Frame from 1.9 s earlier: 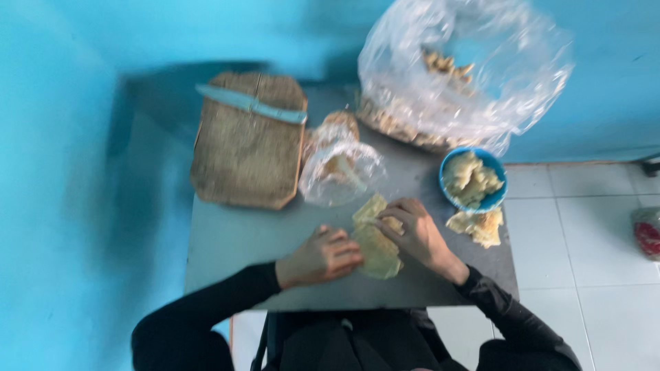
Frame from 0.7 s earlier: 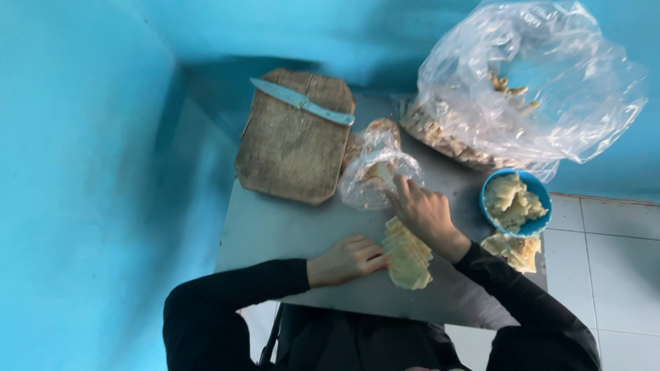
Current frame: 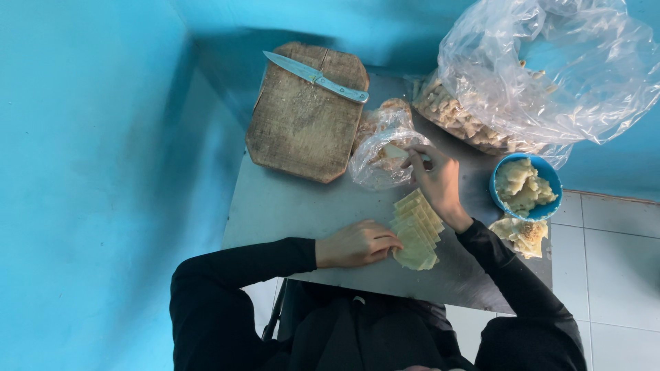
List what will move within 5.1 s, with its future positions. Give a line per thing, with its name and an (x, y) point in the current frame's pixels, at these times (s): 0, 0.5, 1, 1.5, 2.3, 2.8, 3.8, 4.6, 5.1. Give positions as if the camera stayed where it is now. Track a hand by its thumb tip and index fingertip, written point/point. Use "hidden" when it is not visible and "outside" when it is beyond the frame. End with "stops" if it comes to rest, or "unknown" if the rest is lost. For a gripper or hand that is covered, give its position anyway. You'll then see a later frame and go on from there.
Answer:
pale plastic spoon: (404, 154) (415, 163) (431, 252) (412, 259) (440, 232) (397, 152) (430, 243) (422, 223) (394, 156)
left hand: (387, 254)/(399, 248) (381, 254)/(392, 246) (385, 252)/(387, 247) (382, 246)/(382, 241) (383, 256)/(382, 251) (374, 258)/(386, 253) (379, 260)/(384, 254) (378, 256)/(384, 249) (377, 255)/(385, 248)
right hand: (411, 154)/(407, 149) (438, 166)/(427, 164) (452, 261)/(445, 255) (425, 290)/(422, 275) (467, 241)/(457, 235) (409, 163)/(407, 153) (452, 248)/(443, 243) (445, 246)/(445, 243) (393, 181)/(391, 161)

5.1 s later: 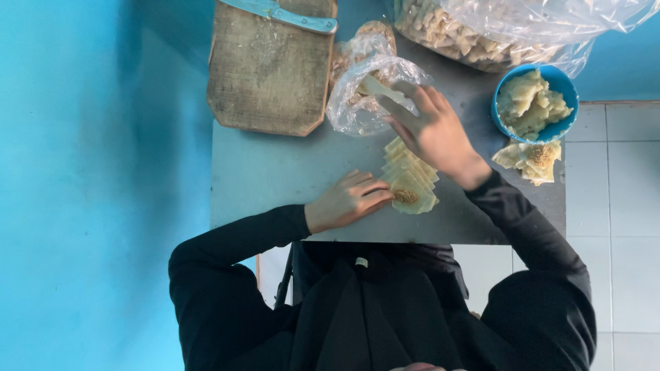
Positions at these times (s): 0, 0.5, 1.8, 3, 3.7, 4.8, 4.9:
right hand: (389, 121)/(383, 98) (441, 219)/(433, 205) (420, 222)/(408, 205) (410, 204)/(415, 193) (412, 202)/(413, 194) (415, 198)/(406, 184) (418, 200)/(405, 188)

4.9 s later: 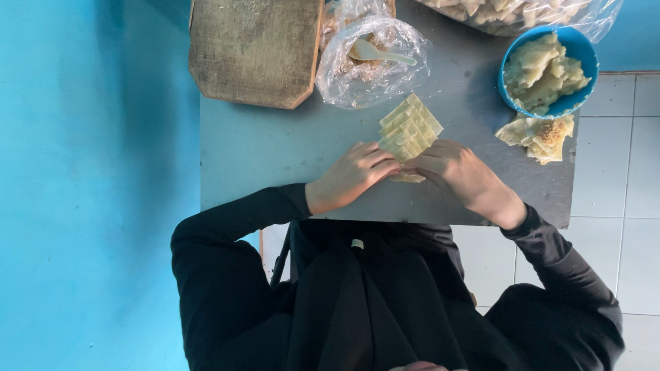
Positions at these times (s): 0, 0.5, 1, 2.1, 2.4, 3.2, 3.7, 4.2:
left hand: (381, 177)/(396, 167) (391, 181)/(396, 170) (393, 175)/(391, 166) (395, 171)/(394, 161) (397, 168)/(397, 158) (401, 170)/(399, 158) stops
right hand: (420, 177)/(406, 164) (413, 175)/(412, 164) (415, 181)/(413, 166) (417, 167)/(414, 159) (417, 164)/(414, 156) stops

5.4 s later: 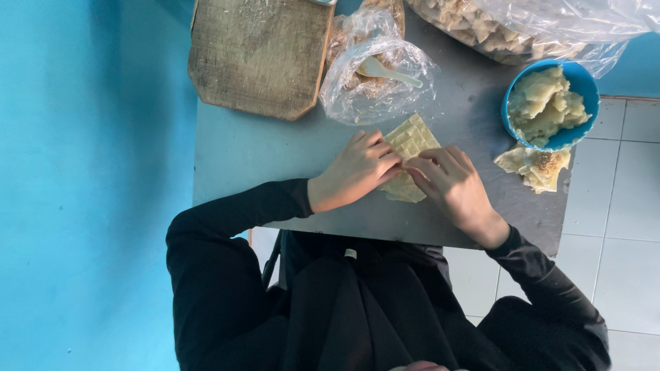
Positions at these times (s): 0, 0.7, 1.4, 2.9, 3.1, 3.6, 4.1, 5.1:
pale plastic spoon: (387, 72) (387, 72) (387, 72) (387, 72) (387, 72) (392, 69) (396, 62) (415, 57)
thin yellow pastry wrapper: (403, 165) (403, 156) (409, 147) hidden hidden hidden hidden hidden
left hand: (399, 176)/(398, 162) (397, 163)/(397, 151) (390, 171)/(400, 147) (386, 182)/(393, 168) (387, 180)/(393, 168) (391, 173)/(396, 162) (395, 167)/(401, 156) (388, 169)/(400, 154)
right hand: (413, 177)/(410, 164) (416, 170)/(411, 156) (416, 157)/(418, 140) outside (467, 64)/(476, 61) (415, 81)/(402, 59) (406, 70)/(395, 59) (430, 57)/(419, 49)

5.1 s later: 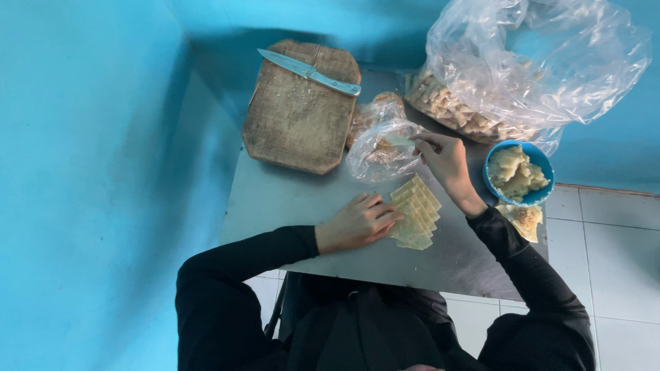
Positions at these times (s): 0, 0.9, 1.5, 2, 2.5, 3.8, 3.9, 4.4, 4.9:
pale plastic spoon: (408, 141) (424, 231) (417, 237) (426, 180) (389, 138) (433, 227) (428, 230) (413, 241) (440, 200)
left hand: (390, 229)/(400, 216) (382, 234)/(389, 228) stops
right hand: (419, 142)/(411, 137) (444, 244)/(441, 232) (443, 265)/(438, 249) (449, 206)/(447, 193) (395, 146)/(392, 136) (454, 233)/(449, 224) (448, 237)/(444, 227) (439, 270)/(429, 254) (462, 219)/(459, 206)

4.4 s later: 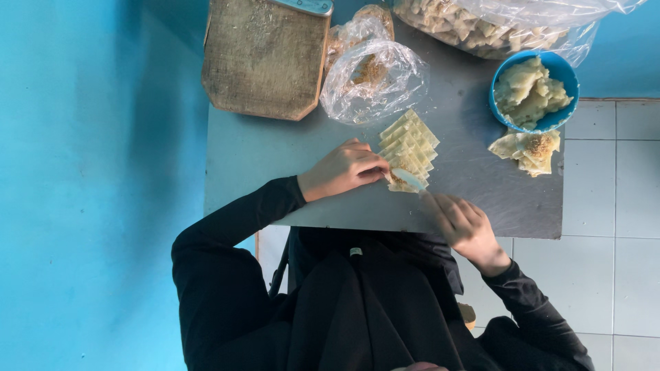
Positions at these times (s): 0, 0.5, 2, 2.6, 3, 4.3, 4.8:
pale plastic spoon: (412, 181) (442, 133) (373, 79) stops
right hand: (441, 209)/(430, 194) (467, 152)/(463, 138) (437, 190)/(421, 175) (414, 189)/(411, 171) (424, 203)/(410, 183) (413, 185)/(413, 175) (412, 190)/(414, 178)

